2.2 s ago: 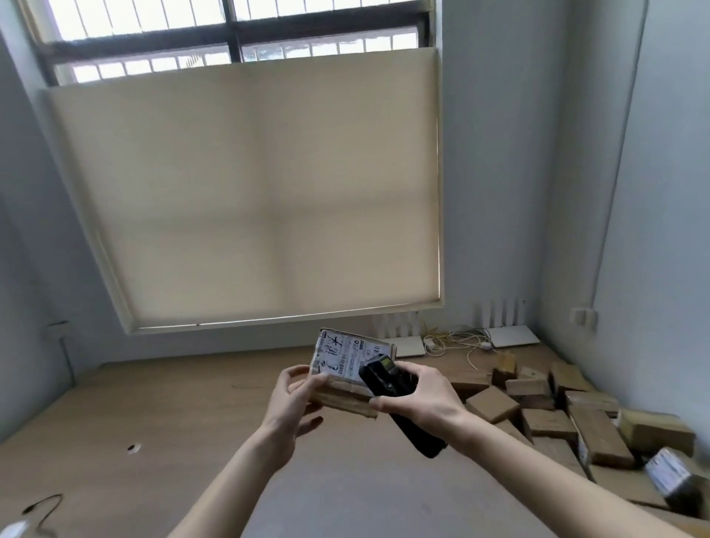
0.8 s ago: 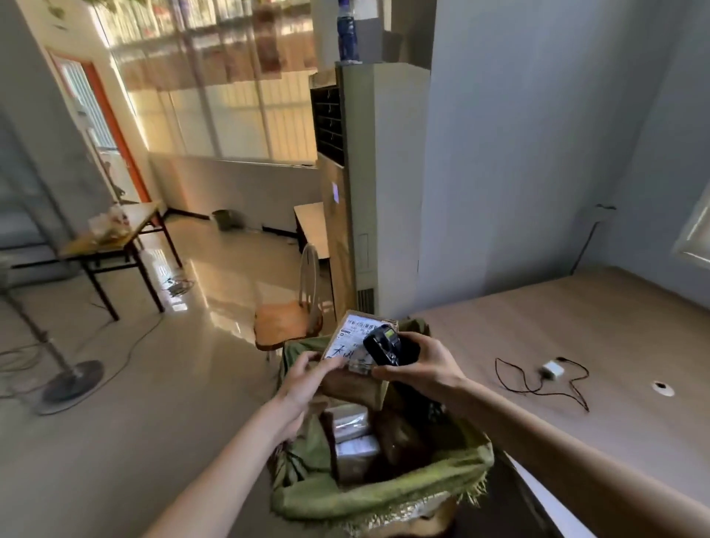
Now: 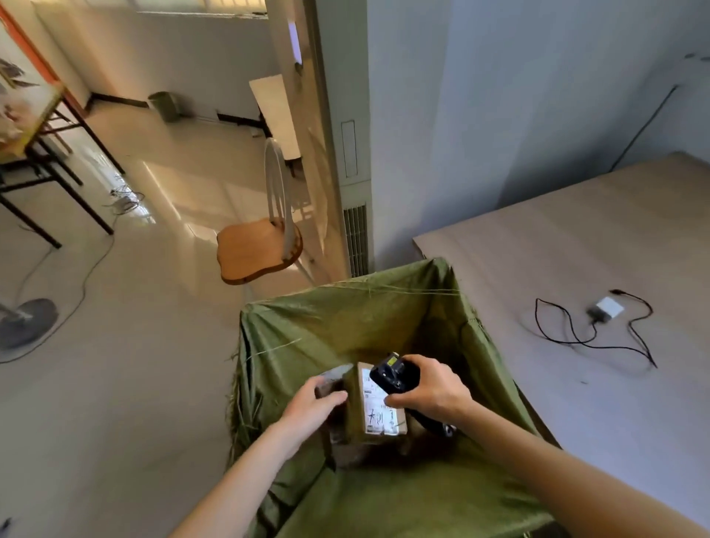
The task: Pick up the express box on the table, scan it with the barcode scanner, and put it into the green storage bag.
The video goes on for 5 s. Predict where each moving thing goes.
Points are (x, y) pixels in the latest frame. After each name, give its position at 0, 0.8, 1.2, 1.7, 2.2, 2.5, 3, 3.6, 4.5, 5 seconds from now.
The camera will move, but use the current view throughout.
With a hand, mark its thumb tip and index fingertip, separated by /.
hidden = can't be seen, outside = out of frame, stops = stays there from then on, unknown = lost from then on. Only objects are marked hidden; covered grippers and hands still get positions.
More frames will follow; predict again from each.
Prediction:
black handheld barcode scanner: (408, 390) outside hidden hidden hidden hidden hidden hidden hidden hidden
left hand: (345, 391)/(330, 379) outside unknown
right hand: (380, 403)/(396, 358) outside unknown

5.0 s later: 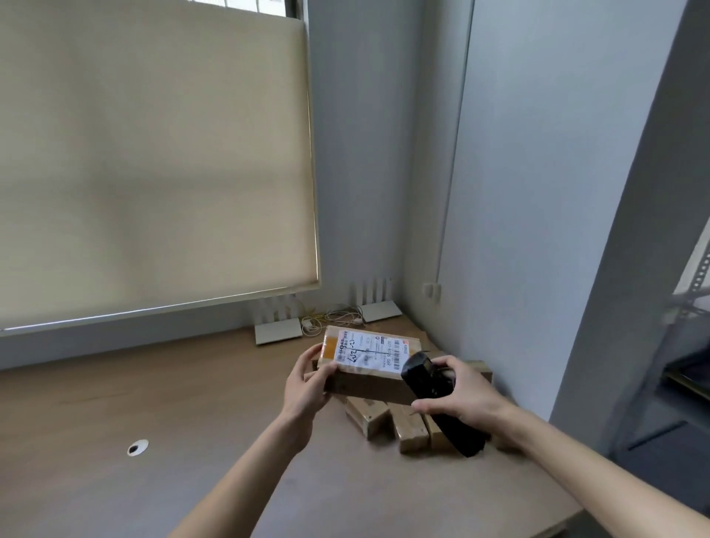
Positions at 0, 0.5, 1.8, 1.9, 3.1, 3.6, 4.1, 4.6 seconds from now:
black handheld barcode scanner: (442, 402) (410, 388) (348, 408) (308, 423) hidden hidden hidden hidden
long cardboard box with orange tape: (369, 364) (299, 366) (244, 385) (213, 398) hidden hidden hidden hidden
left hand: (336, 365)/(324, 345) (266, 356)/(262, 329) (193, 396)/(177, 368) (161, 414)/(139, 385) unknown
right hand: (411, 414)/(424, 368) (394, 409)/(390, 357) (316, 431)/(323, 382) (271, 446)/(284, 393) unknown

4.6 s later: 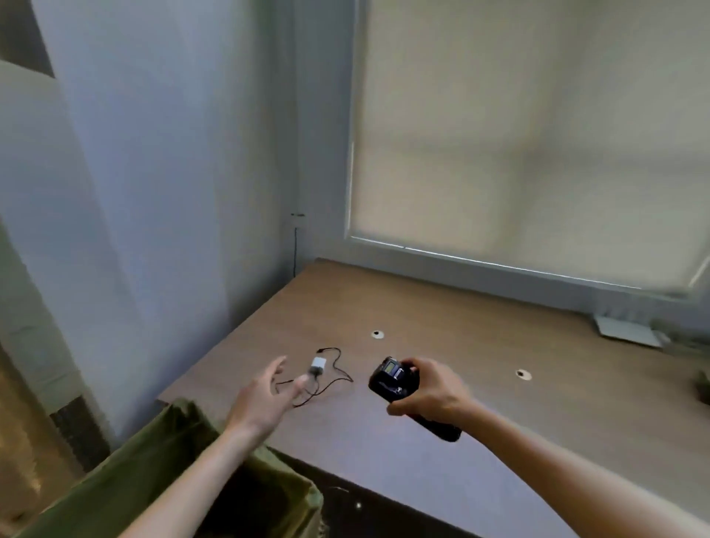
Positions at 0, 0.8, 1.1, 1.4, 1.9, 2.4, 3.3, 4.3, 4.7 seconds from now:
black handheld barcode scanner: (409, 395) outside outside outside outside outside outside outside outside
left hand: (309, 373)/(288, 356) outside outside outside outside outside outside outside outside
right hand: (387, 412)/(396, 370) outside outside outside outside outside outside outside outside

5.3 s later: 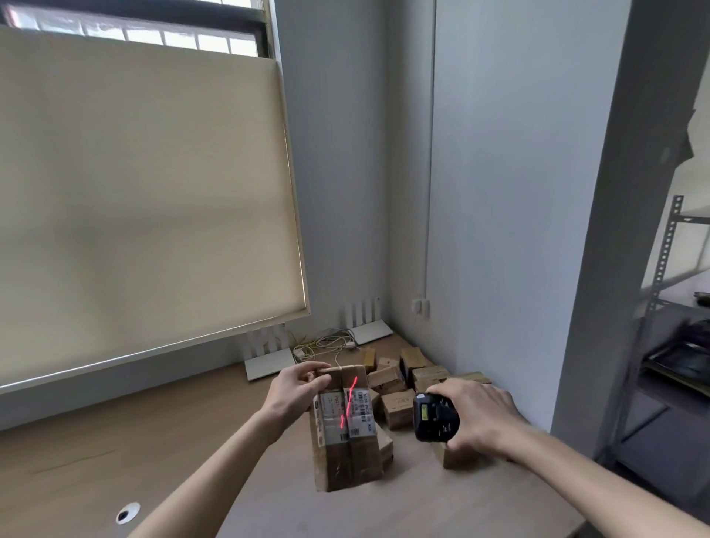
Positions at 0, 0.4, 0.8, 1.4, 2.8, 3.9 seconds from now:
black handheld barcode scanner: (446, 420) (449, 418) (451, 421) (386, 456) hidden hidden
flat cardboard box with clear tape: (345, 427) (348, 432) (350, 439) (279, 467) hidden hidden
left hand: (328, 376)/(331, 368) (329, 379)/(332, 372) (328, 386)/(331, 377) (232, 439)/(233, 416) unknown
right hand: (445, 441)/(423, 383) (447, 440)/(425, 380) (452, 442)/(426, 383) (359, 487)/(357, 416) unknown

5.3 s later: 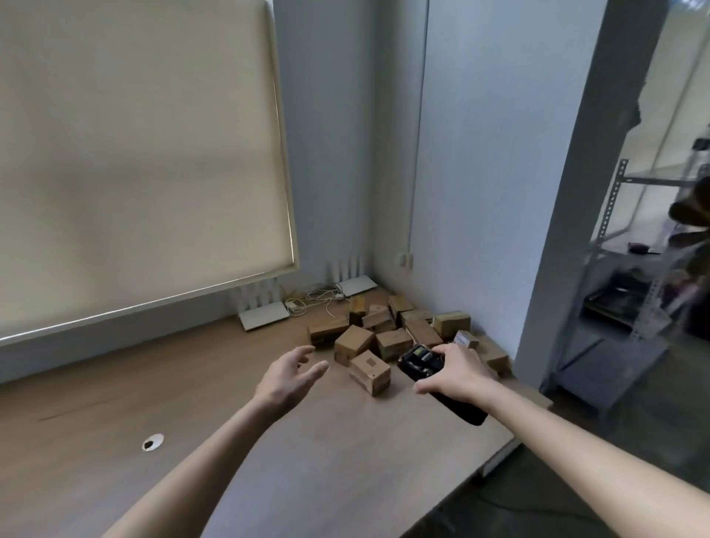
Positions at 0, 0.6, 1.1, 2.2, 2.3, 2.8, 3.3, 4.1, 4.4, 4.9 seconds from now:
black handheld barcode scanner: (438, 380) (418, 347) (397, 373) (386, 345) (382, 343) (374, 314) (381, 302) (366, 305) (355, 313) (228, 388)
small taped cardboard box with printed square code: (369, 373) (369, 373) (368, 371) (357, 350) (351, 345) (329, 307) (307, 302) (291, 307) (278, 320) (80, 436)
left hand: (327, 362)/(315, 349) (362, 335)/(355, 329) (366, 355)/(356, 351) (343, 335)/(339, 339) (333, 326)/(330, 335) (312, 296)/(310, 287) (289, 286)/(288, 275) (272, 296)/(271, 278) (255, 308)/(254, 292) (11, 445)/(10, 413)
right hand: (406, 390)/(423, 353) (397, 343)/(414, 337) (382, 362)/(397, 371) (372, 333)/(383, 329) (367, 332)/(378, 325) (359, 313)/(359, 300) (373, 315)/(359, 291) (365, 323)/(343, 292) (353, 332)/(330, 301) (212, 425)/(189, 382)

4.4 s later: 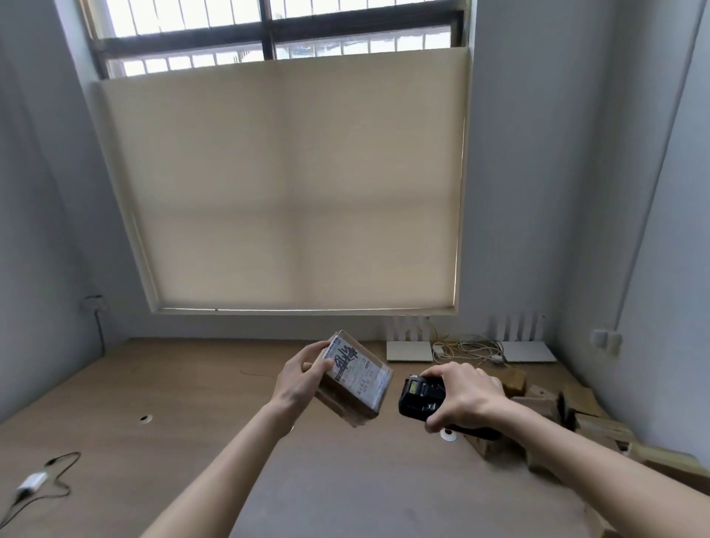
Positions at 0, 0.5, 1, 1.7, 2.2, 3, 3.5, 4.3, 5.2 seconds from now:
black handheld barcode scanner: (438, 404) (273, 429) outside outside outside outside outside outside (679, 535)
small taped cardboard box with printed square code: (354, 377) (163, 420) outside outside outside hidden hidden hidden hidden
left hand: (330, 359)/(335, 343) (137, 405)/(147, 383) outside outside outside outside (219, 455)/(244, 420) (564, 447)/(562, 431) (603, 489)/(585, 482)
right hand: (423, 427)/(416, 377) (244, 458)/(254, 407) outside outside outside outside outside/(343, 521) outside (646, 518)/(668, 515)

